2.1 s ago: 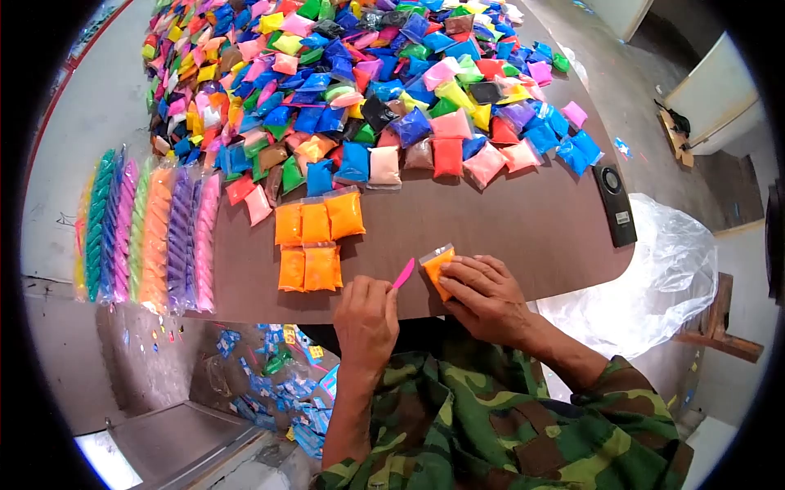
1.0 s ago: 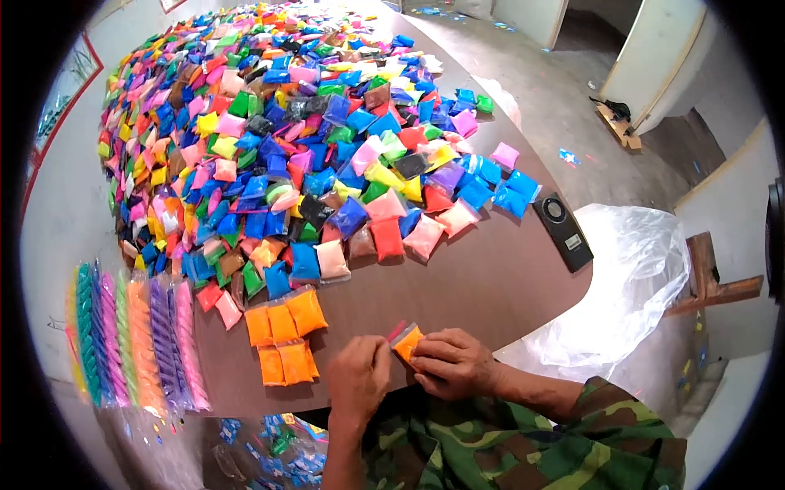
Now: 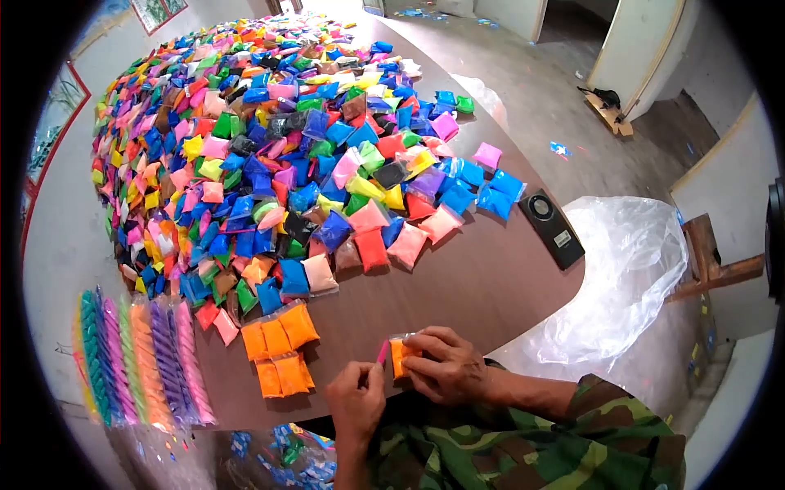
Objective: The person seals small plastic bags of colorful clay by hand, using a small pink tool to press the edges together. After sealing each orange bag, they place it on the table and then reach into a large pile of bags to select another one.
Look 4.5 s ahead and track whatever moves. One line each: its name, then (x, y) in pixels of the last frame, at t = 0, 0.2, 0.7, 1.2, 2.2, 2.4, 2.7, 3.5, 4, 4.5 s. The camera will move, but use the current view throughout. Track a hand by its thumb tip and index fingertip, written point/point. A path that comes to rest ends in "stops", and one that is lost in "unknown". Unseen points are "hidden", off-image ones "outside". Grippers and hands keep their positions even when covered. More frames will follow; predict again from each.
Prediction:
small pink plastic tool: (383, 354) (399, 369) (394, 370) (385, 358) (357, 356) (375, 359) (375, 354) (359, 358) (379, 365) (369, 372)
orange clay bag: (404, 355) (403, 357) (394, 355) (388, 354) (386, 355) (386, 352) (384, 353) (385, 355) (394, 375) (390, 377)
left hand: (377, 366)/(372, 370) (393, 382)/(387, 387) (387, 380)/(382, 385) (378, 371)/(375, 376) (357, 368)/(353, 374) (372, 371)/(366, 376) (372, 367)/(367, 372) (357, 371)/(354, 376) (378, 379)/(373, 383) (367, 384)/(363, 390)
right hand: (413, 370)/(410, 360) (411, 370)/(410, 360) (411, 365)/(406, 353) (406, 362)/(402, 352) (402, 373)/(400, 356) (403, 373)/(397, 355) (402, 371)/(397, 354) (396, 379)/(394, 350) (412, 352)/(409, 342) (405, 385)/(404, 374)

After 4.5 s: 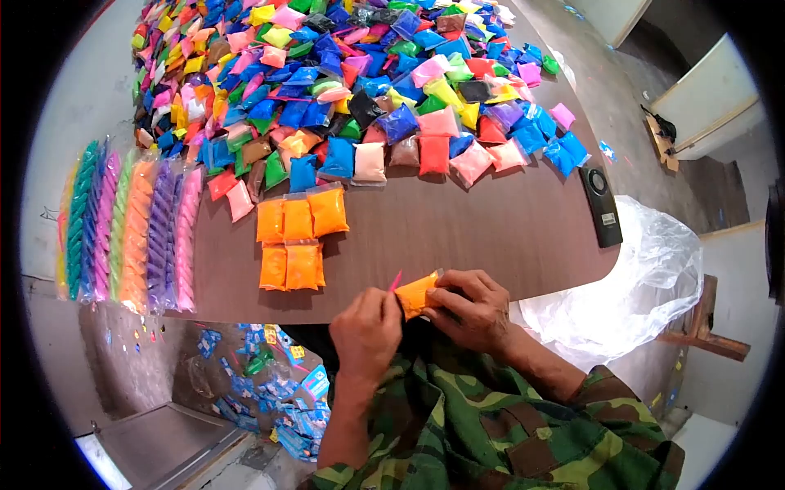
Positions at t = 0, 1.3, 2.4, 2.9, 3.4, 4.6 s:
small pink plastic tool: (395, 283) (385, 295) (416, 285) (401, 290) (344, 309) (239, 256)
orange clay bag: (418, 294) (415, 290) (418, 292) (408, 286) (400, 288) (335, 263)
left hand: (389, 296)/(383, 303) (381, 311)/(374, 318) (403, 292)/(396, 293) (391, 302)/(384, 304) (338, 324)/(334, 327) (236, 268)/(239, 273)
right hand: (431, 308)/(436, 294) (424, 310)/(435, 293) (439, 303)/(436, 297) (428, 309)/(427, 297) (406, 315)/(399, 293) (351, 275)/(343, 258)

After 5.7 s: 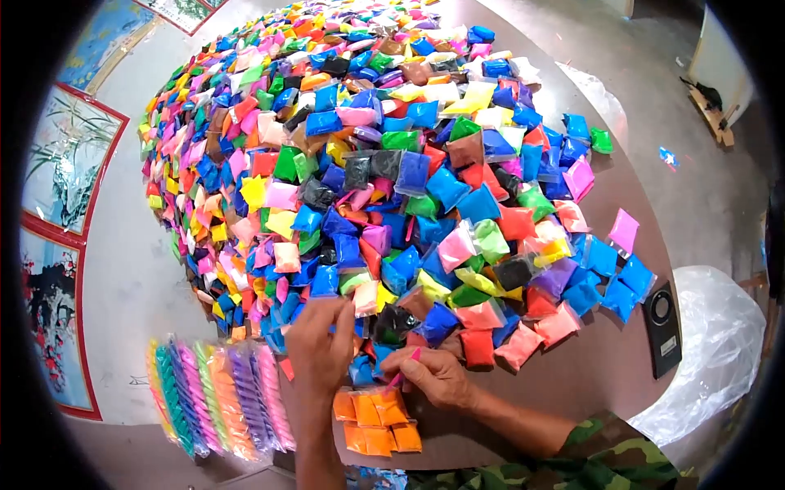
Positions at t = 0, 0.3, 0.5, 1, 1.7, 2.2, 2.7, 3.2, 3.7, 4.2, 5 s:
pale yellow-orange clay bag: hidden hidden (355, 216) (341, 271) (337, 322) (364, 302) (398, 276) stops
left hand: (347, 311)/(344, 306) (346, 218)/(341, 202) (340, 220)/(336, 210) (334, 286)/(331, 282) (331, 328)/(335, 337) (406, 240)/(402, 223) (416, 185)/(428, 163) (358, 184)/(362, 163) (311, 222)/(296, 196) (327, 266)/(317, 242) (454, 175)/(478, 128)

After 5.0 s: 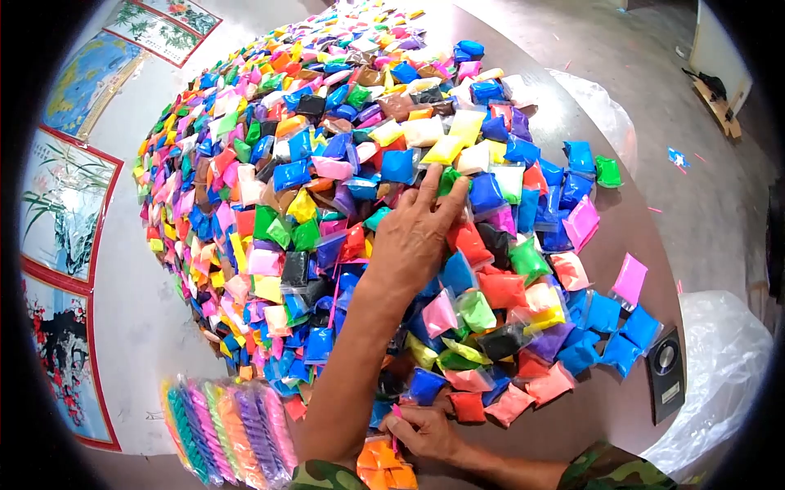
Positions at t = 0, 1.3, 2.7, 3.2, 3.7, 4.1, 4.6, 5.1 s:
left hand: (438, 232)/(461, 180) (282, 269)/(277, 267) (391, 267)/(384, 243) (340, 301)/(325, 280) (360, 292)/(344, 280) (450, 235)/(448, 200) (435, 223)/(437, 202) (344, 252)/(323, 228)

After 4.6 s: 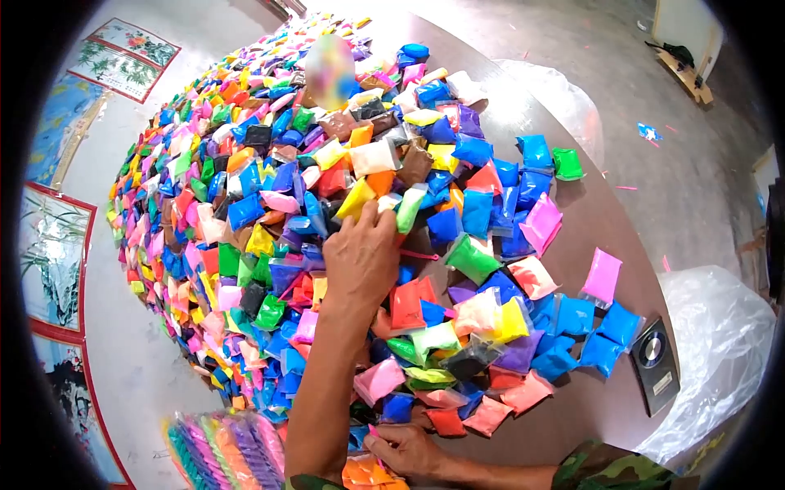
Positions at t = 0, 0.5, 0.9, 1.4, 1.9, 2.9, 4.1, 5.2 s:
small pink plastic tool: (374, 436) (374, 435) (376, 435) (375, 438) (374, 434) (377, 436) outside outside
orange clay bag: (381, 183) (381, 183) (381, 183) (381, 183) (381, 183) (317, 305) outside outside
left hand: (386, 243)/(385, 221) (296, 285)/(273, 265) (289, 304)/(268, 302) (277, 314)/(255, 306) (346, 276)/(328, 265) (296, 319)/(296, 291) outside outside
right hand: (368, 440)/(375, 451) (365, 439)/(377, 452) (369, 438)/(377, 450) (366, 439)/(378, 449) (365, 439)/(375, 450) (368, 437)/(378, 447) outside outside

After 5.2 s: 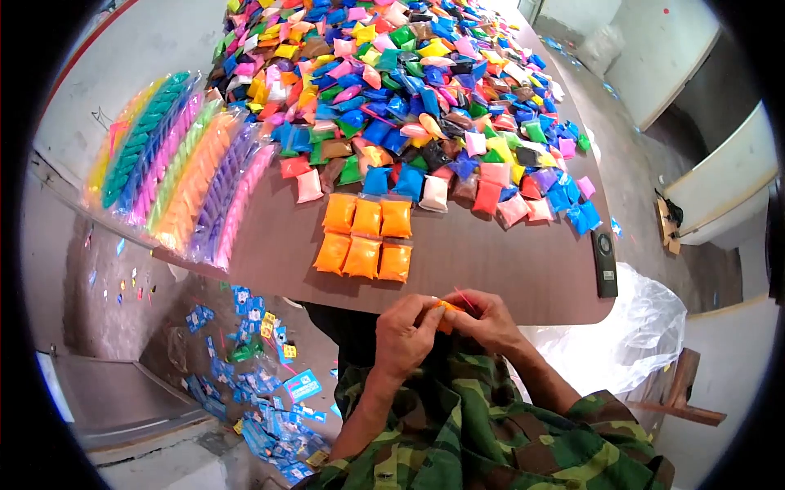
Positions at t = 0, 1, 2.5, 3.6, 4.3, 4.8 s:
small pink plastic tool: (464, 299) (468, 299) (478, 280) (486, 292) (464, 282) (461, 262)
orange clay bag: (445, 315) (442, 317) (447, 295) (463, 267) (466, 275) (466, 279)
left hand: (440, 307)/(434, 298) (439, 312)/(437, 306) (445, 299)/(441, 297) (475, 318)/(472, 307) (457, 287)/(450, 289) (456, 267)/(447, 271)
right hand: (448, 310)/(444, 309) (448, 312)/(443, 305) (455, 285)/(451, 282) (476, 295)/(447, 289) (476, 306)/(471, 294) (479, 305)/(474, 293)

